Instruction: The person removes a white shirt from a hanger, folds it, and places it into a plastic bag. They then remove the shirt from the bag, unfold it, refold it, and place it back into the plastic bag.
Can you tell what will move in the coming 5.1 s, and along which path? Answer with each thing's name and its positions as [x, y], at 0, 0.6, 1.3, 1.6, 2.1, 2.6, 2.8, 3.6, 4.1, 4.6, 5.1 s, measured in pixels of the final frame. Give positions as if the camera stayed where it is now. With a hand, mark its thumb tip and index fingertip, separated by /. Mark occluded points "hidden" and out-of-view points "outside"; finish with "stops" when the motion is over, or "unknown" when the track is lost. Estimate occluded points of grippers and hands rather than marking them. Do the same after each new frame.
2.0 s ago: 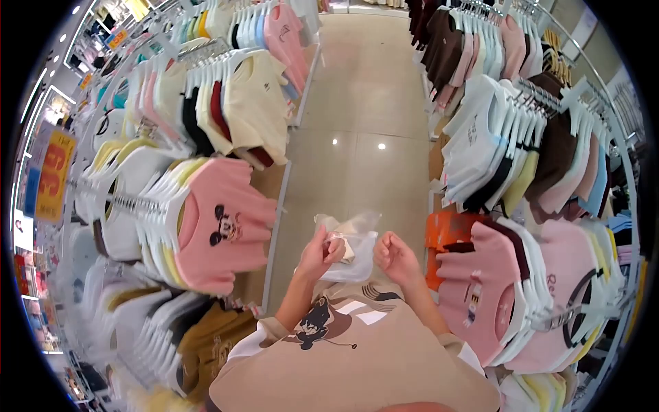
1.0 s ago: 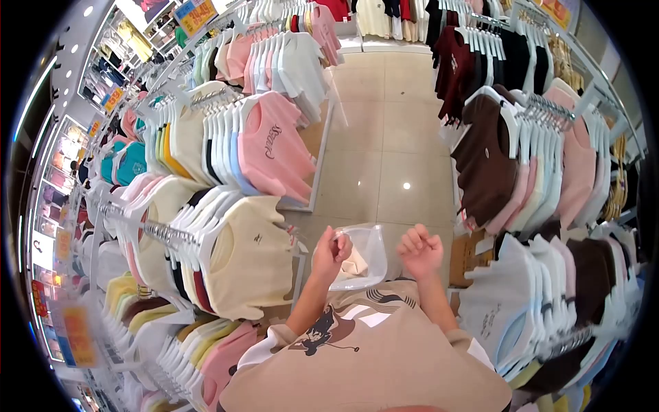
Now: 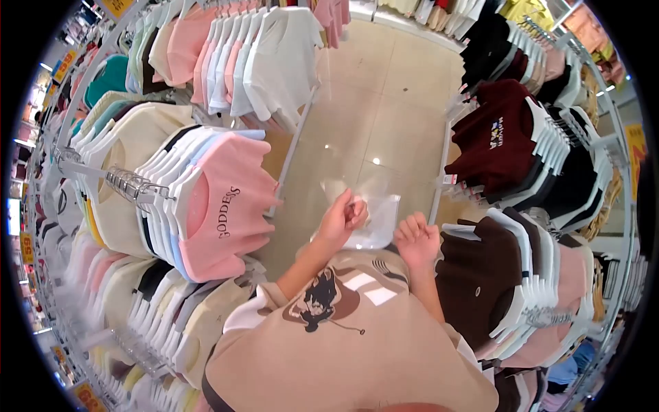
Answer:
translucent plastic bag: [371, 218] [361, 119] [326, 85] [285, 78] [276, 66] [278, 58] [282, 62] [288, 70] [294, 100] [284, 124] [288, 97]
white shirt: [283, 66] [283, 66] [283, 66] [283, 66] [283, 66] [280, 68] [287, 70] [284, 77] [287, 85] [299, 83] [316, 79]
left hand: [348, 190]/[353, 215] [323, 99]/[333, 117] [270, 93]/[273, 79] [238, 88]/[233, 79] [237, 75]/[237, 70] [243, 68]/[241, 65] [249, 75]/[247, 73] [254, 77]/[261, 75] [259, 118]/[268, 112] [276, 107]/[282, 103] [289, 81]/[295, 77]
right hand: [428, 226]/[425, 230] [431, 96]/[430, 100] [403, 49]/[403, 52] [383, 27]/[384, 31] [328, 11]/[323, 9] [295, 7]/[290, 4] [295, 8]/[289, 5] [286, 13]/[280, 12] [277, 21]/[272, 19] [284, 20]/[280, 19] [311, 34]/[309, 36]

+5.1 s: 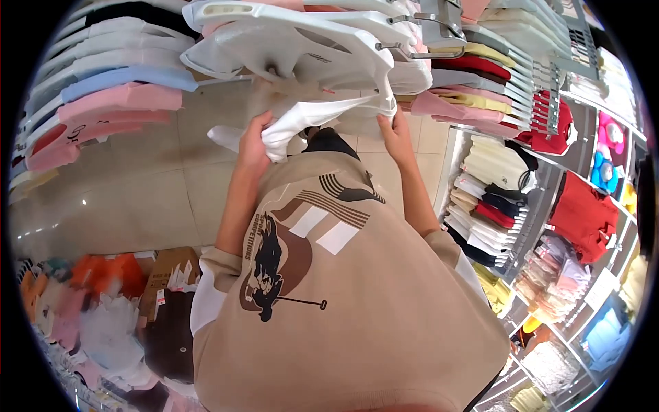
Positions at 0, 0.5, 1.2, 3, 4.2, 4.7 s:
translucent plastic bag: [233, 126] [231, 145] [216, 185] [351, 266] hidden hidden
white shirt: [319, 113] [294, 138] [267, 133] [353, 158] [199, 272] [170, 294]
left hand: [264, 112]/[277, 117] [257, 131]/[277, 135] [225, 168]/[255, 173] [309, 282]/[341, 265] [205, 216]/[217, 184] [209, 223]/[223, 190]
right hand: [378, 114]/[378, 107] [308, 131]/[297, 136] [270, 154]/[265, 153] [369, 192]/[368, 181] [268, 397]/[237, 400] [311, 370]/[319, 384]

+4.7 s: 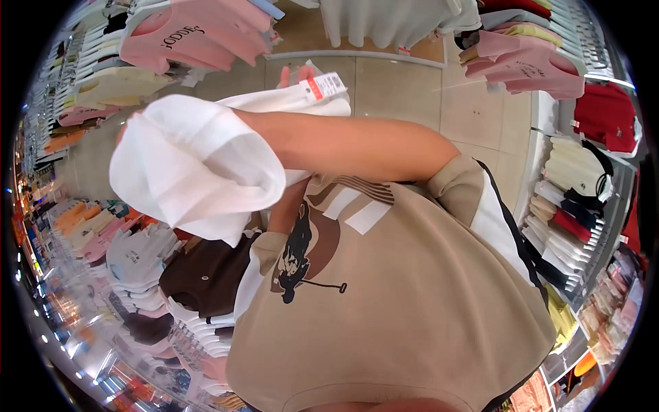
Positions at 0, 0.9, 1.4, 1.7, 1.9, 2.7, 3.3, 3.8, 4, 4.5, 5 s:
translucent plastic bag: hidden hidden hidden hidden hidden [315, 141] hidden hidden hidden hidden [270, 99]
white shirt: [201, 165] [281, 136] [285, 144] [294, 139] [305, 125] [357, 85] [297, 128] [285, 141] [283, 140] [273, 145] [286, 156]
left hand: [260, 92]/[280, 67] [239, 103]/[251, 66] [253, 98]/[260, 65] [252, 100]/[262, 67] [244, 110]/[255, 77] [257, 115]/[270, 92] [278, 125]/[289, 95] [285, 123]/[282, 91] [288, 120]/[280, 89] [299, 126]/[279, 97] [273, 134]/[279, 108]
right hand: [282, 150]/[281, 181] [355, 76]/[324, 75] [328, 118]/[317, 98] [343, 106]/[334, 92] [358, 95]/[348, 80] [381, 83]/[375, 46] [321, 121]/[301, 95] [330, 145]/[320, 133] [332, 152]/[318, 140] [323, 152]/[311, 151] [342, 163]/[333, 166]

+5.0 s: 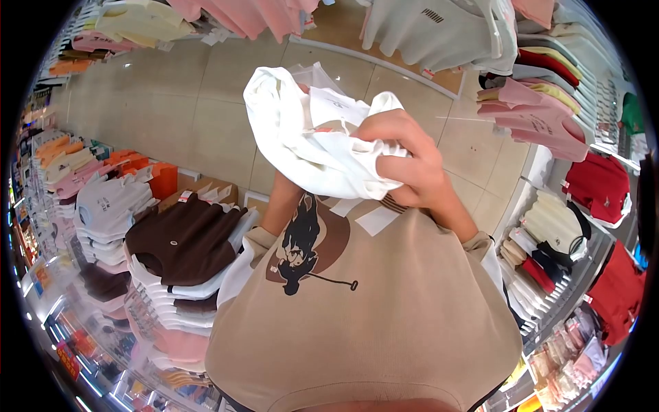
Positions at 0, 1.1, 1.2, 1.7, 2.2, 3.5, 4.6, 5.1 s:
translucent plastic bag: [314, 78] [330, 95] [328, 94] [295, 79] [305, 78] [361, 77] [336, 93] [384, 99]
white shirt: [317, 139] [323, 178] [322, 174] [310, 165] [311, 183] [327, 140] [420, 116] [373, 134]
left hand: [307, 113]/[318, 90] [274, 105]/[311, 113] [279, 109]/[317, 114] [245, 96]/[281, 108] [244, 94]/[271, 117] [331, 99]/[348, 81] [279, 77]/[288, 98] [337, 91]/[354, 112]
right hand: [372, 161]/[370, 162] [361, 200]/[354, 173] [361, 194]/[360, 170] [367, 198]/[357, 174] [405, 245]/[355, 204] [361, 155]/[349, 106] [426, 129]/[419, 101] [390, 142]/[381, 117]

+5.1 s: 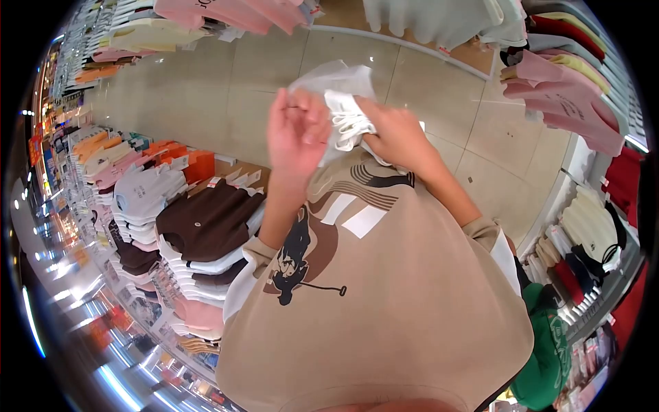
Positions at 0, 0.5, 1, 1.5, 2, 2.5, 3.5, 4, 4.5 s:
translucent plastic bag: [332, 88] [347, 90] [346, 97] [337, 87] [258, 101] [199, 111] [143, 102] [121, 117] [98, 126]
white shirt: [348, 122] [380, 105] [370, 91] [365, 57] [301, 57] [251, 85] [140, 97] [121, 117] [96, 125]
left hand: [281, 90]/[295, 108] [344, 107]/[368, 131] [367, 109]/[389, 139] [358, 116]/[370, 153] [288, 114]/[302, 150] [204, 122]/[224, 138] [119, 143]/[129, 133] [110, 142]/[117, 139] [95, 139]/[100, 135]
right hand: [367, 129]/[356, 103] [380, 98]/[376, 84] [394, 99]/[391, 99] [366, 69]/[362, 49] [302, 67]/[295, 48] [256, 75]/[254, 76] [175, 47]/[178, 51] [145, 71]/[146, 72] [110, 107]/[108, 101]

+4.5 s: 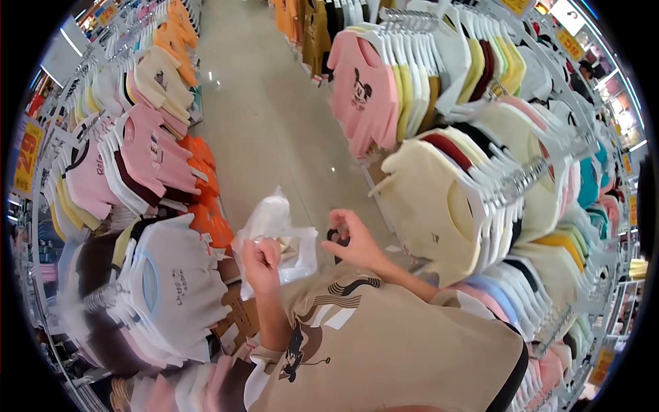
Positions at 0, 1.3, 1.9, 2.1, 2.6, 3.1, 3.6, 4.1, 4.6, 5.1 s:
translucent plastic bag: [278, 237] [236, 47] [221, 32] [223, 31] [231, 9] [252, 4] [264, 10] [249, 18] [225, 29] [229, 47]
white shirt: [270, 216] hidden [224, 28] [226, 28] [235, 7] [258, 2] [271, 8] [257, 16] [232, 26] [237, 44]
left hand: [243, 239]/[266, 263] [221, 46]/[225, 53] [213, 37]/[212, 42] [212, 38]/[209, 42] [219, 10]/[218, 14] outside/[239, 2] [264, 1]/[255, 3] [251, 9]/[243, 11] [224, 22]/[216, 25] [228, 41]/[219, 43]
right hand: [326, 241]/[331, 220] [241, 38]/[246, 37] [223, 32]/[226, 30] [220, 31]/[224, 30] [230, 10]/[234, 11] [257, 8]/[262, 8] [251, 24]/[247, 29] [238, 32]/[236, 38] [216, 43]/[216, 48] [215, 62]/[212, 69]

